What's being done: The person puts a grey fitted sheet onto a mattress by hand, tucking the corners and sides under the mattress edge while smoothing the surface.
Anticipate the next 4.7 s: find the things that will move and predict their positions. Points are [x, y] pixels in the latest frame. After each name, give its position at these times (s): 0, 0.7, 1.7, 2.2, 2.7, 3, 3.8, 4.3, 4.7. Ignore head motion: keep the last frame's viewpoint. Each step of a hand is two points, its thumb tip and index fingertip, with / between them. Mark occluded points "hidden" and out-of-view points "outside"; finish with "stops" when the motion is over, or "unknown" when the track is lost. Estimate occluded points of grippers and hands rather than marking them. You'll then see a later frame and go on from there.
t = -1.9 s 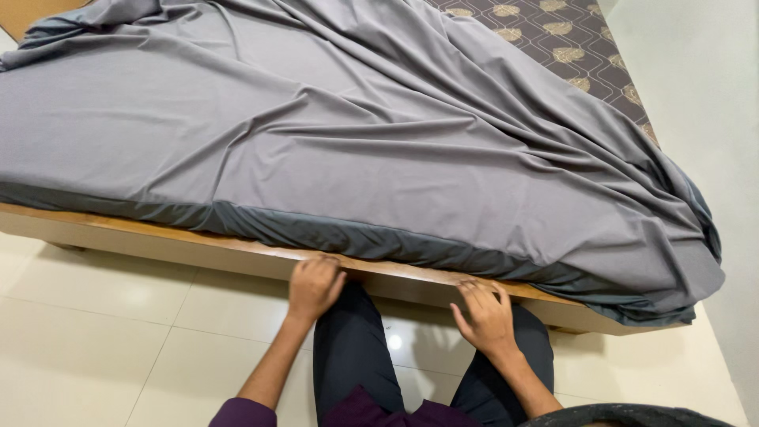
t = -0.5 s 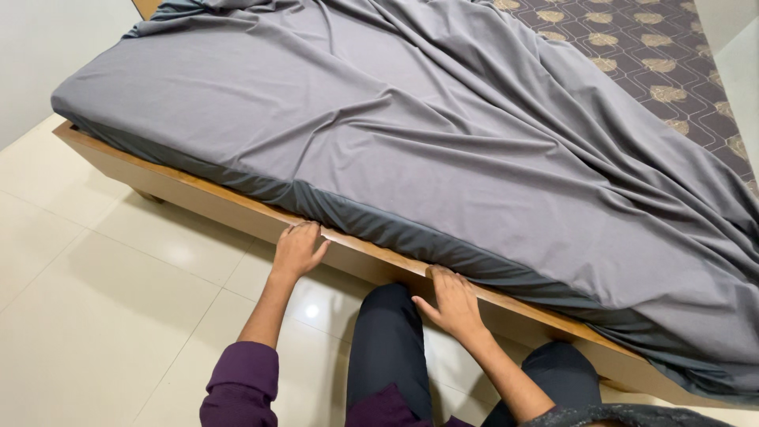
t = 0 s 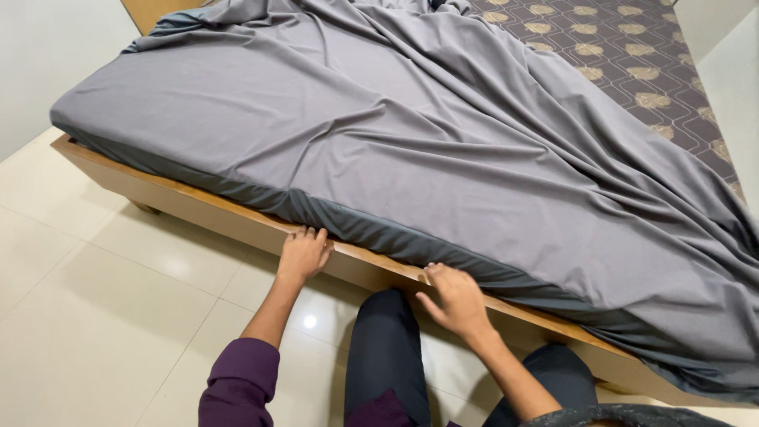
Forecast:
grey fitted sheet: [391, 160] [395, 164] [395, 162] [391, 154] [394, 140] [394, 138] [391, 139] [397, 132] [409, 135]
left hand: [332, 248]/[319, 234] [373, 207]/[366, 188] [382, 208]/[377, 183] [391, 214]/[375, 176] [382, 185]/[371, 152] [384, 185]/[373, 151] [381, 184]/[372, 151] [378, 184]/[368, 153] [373, 179]/[365, 149]
right hand: [418, 298]/[428, 266] [468, 223]/[470, 222] [485, 229]/[490, 222] [508, 232]/[513, 229] [500, 182]/[509, 167] [503, 163]/[522, 147] [524, 136]/[531, 140] [516, 255]/[533, 226] [564, 265]/[584, 244]

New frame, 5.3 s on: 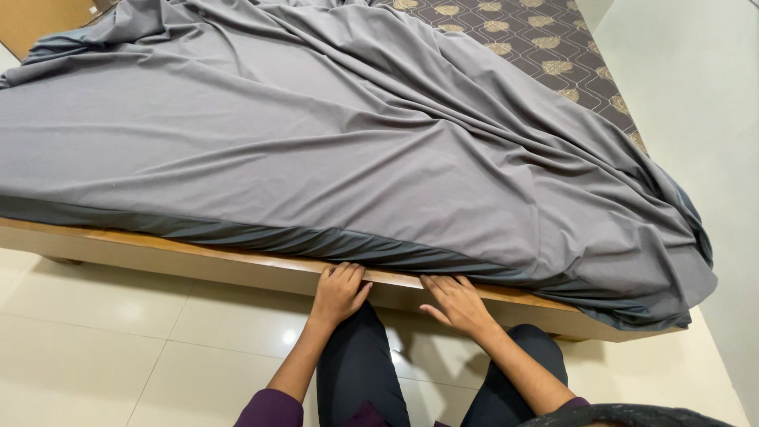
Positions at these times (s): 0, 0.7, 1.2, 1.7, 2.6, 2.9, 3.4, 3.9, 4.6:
left hand: [370, 283]/[362, 268] [374, 290]/[375, 271] [384, 298]/[380, 272] [401, 293]/[399, 269] [413, 308]/[419, 281] [372, 295]/[368, 271] [335, 293]/[323, 263] [343, 296]/[331, 260] [319, 284]/[304, 261]
right hand: [422, 306]/[426, 276] [452, 282]/[442, 273] [480, 299]/[476, 284] [444, 303]/[467, 278] [431, 308]/[446, 278] [454, 305]/[470, 283] [466, 287]/[485, 300] [383, 315]/[383, 282] [390, 291]/[412, 288]

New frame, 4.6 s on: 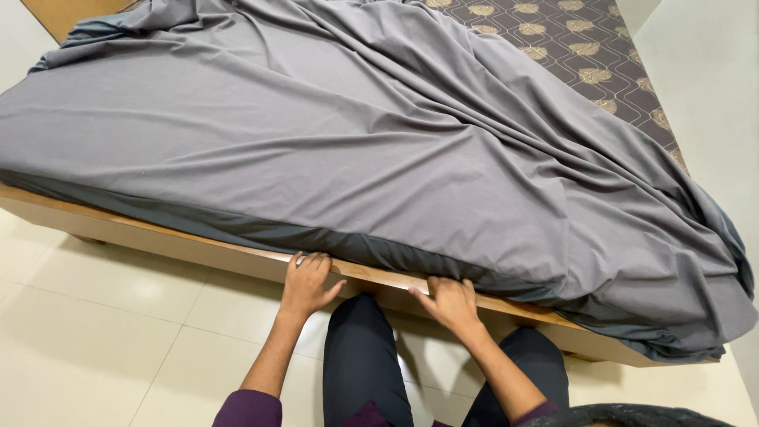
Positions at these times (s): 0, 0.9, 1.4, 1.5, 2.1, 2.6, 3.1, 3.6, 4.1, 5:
left hand: [342, 280]/[328, 255] [349, 292]/[338, 252] [383, 297]/[377, 269] [383, 299]/[377, 266] [409, 312]/[412, 282] [414, 259]/[405, 240] [424, 251]/[421, 222] [372, 214]/[351, 179] [332, 189]/[316, 162] [310, 176]/[291, 150]
right hand: [412, 292]/[433, 292] [415, 305]/[436, 275] [440, 306]/[464, 287] [442, 302]/[465, 289] [472, 312]/[499, 292] [504, 289]/[516, 273] [526, 248]/[541, 223] [526, 250]/[543, 227] [528, 251]/[548, 228] [429, 216]/[439, 180]

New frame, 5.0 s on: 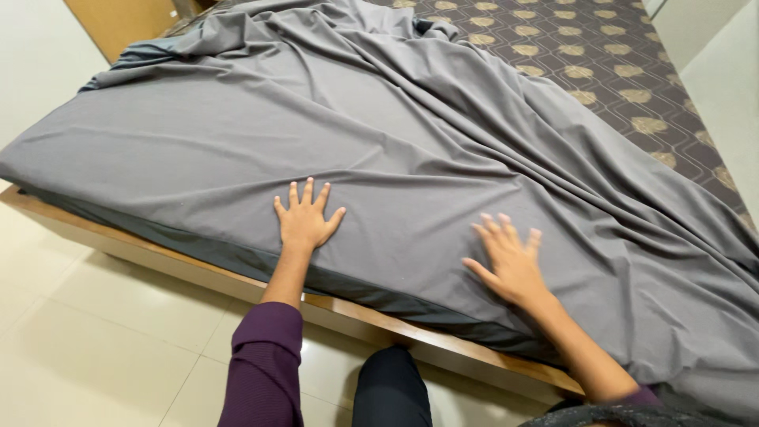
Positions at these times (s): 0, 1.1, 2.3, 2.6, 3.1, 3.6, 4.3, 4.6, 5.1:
grey fitted sheet: [397, 176] [373, 162] [394, 177] [394, 175] [406, 176] [449, 181] [490, 198] [501, 207] [501, 211]
left hand: [343, 210]/[326, 183] [347, 208]/[330, 179] [344, 208]/[327, 182] [339, 210]/[323, 184] [463, 251]/[442, 216] [467, 239]/[449, 210] [602, 293]/[574, 259] [605, 292]/[580, 257] [607, 290]/[581, 257]
right hand: [467, 262]/[479, 224] [400, 143]/[403, 125] [463, 236]/[472, 205] [460, 238]/[469, 206] [459, 233]/[457, 215] [623, 325]/[638, 310] [743, 346]/[751, 342] outside outside/[692, 419]

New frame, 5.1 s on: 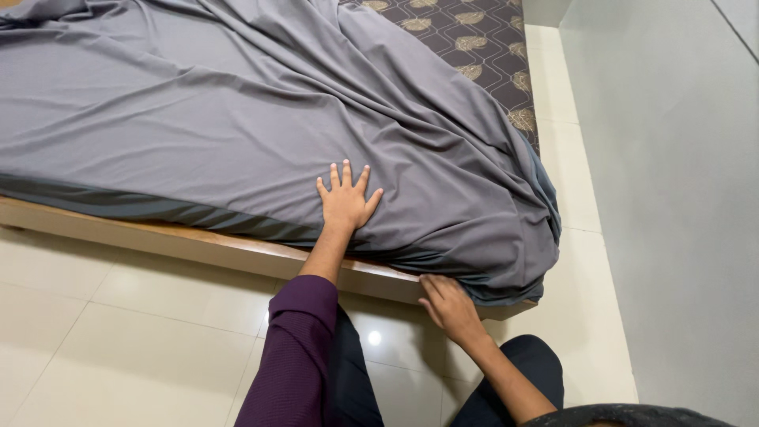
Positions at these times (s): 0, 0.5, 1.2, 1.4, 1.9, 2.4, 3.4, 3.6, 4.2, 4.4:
grey fitted sheet: [255, 125] [265, 125] [266, 125] [269, 124] [267, 124] [272, 124] [279, 128] [273, 127] [255, 127] [249, 125]
left hand: [380, 191]/[366, 166] [381, 190]/[367, 164] [382, 191]/[366, 165] [381, 191]/[366, 165] [379, 190]/[362, 164] [487, 275]/[508, 255] [510, 224]/[500, 205] [516, 253]/[512, 232] [351, 262]/[356, 247] [356, 262]/[359, 252]
right hand: [422, 305]/[422, 282] [463, 298]/[475, 279] [501, 320]/[508, 311] [563, 279]/[568, 276] [528, 302]/[542, 297] [543, 270]/[552, 284] [538, 286]/[546, 275] [498, 289]/[508, 280] [488, 289]/[486, 275] [494, 286]/[495, 281]

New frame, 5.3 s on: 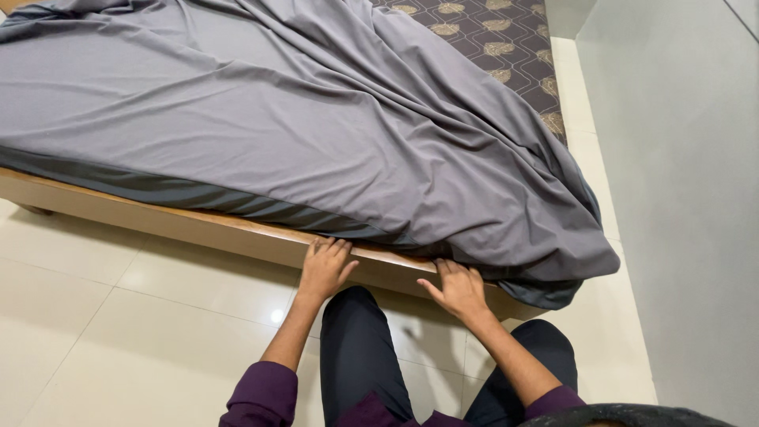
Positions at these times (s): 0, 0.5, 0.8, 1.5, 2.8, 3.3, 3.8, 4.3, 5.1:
grey fitted sheet: [285, 121] [277, 119] [288, 113] [292, 118] [299, 117] [284, 121] [304, 113] stops
left hand: [354, 260]/[347, 240] [369, 272]/[352, 240] [356, 261]/[349, 235] [356, 268]/[344, 230] [301, 256]/[296, 224] [380, 269]/[386, 247] [414, 282]/[419, 252] [461, 301]/[470, 268] [467, 305]/[484, 266]
right hand: [420, 281]/[439, 259] [401, 295]/[410, 262] [374, 276]/[391, 240] [409, 284]/[423, 252] [363, 276]/[386, 243] [442, 292]/[464, 260] [455, 285]/[472, 262] [480, 290]/[503, 279] [474, 291]/[490, 269]

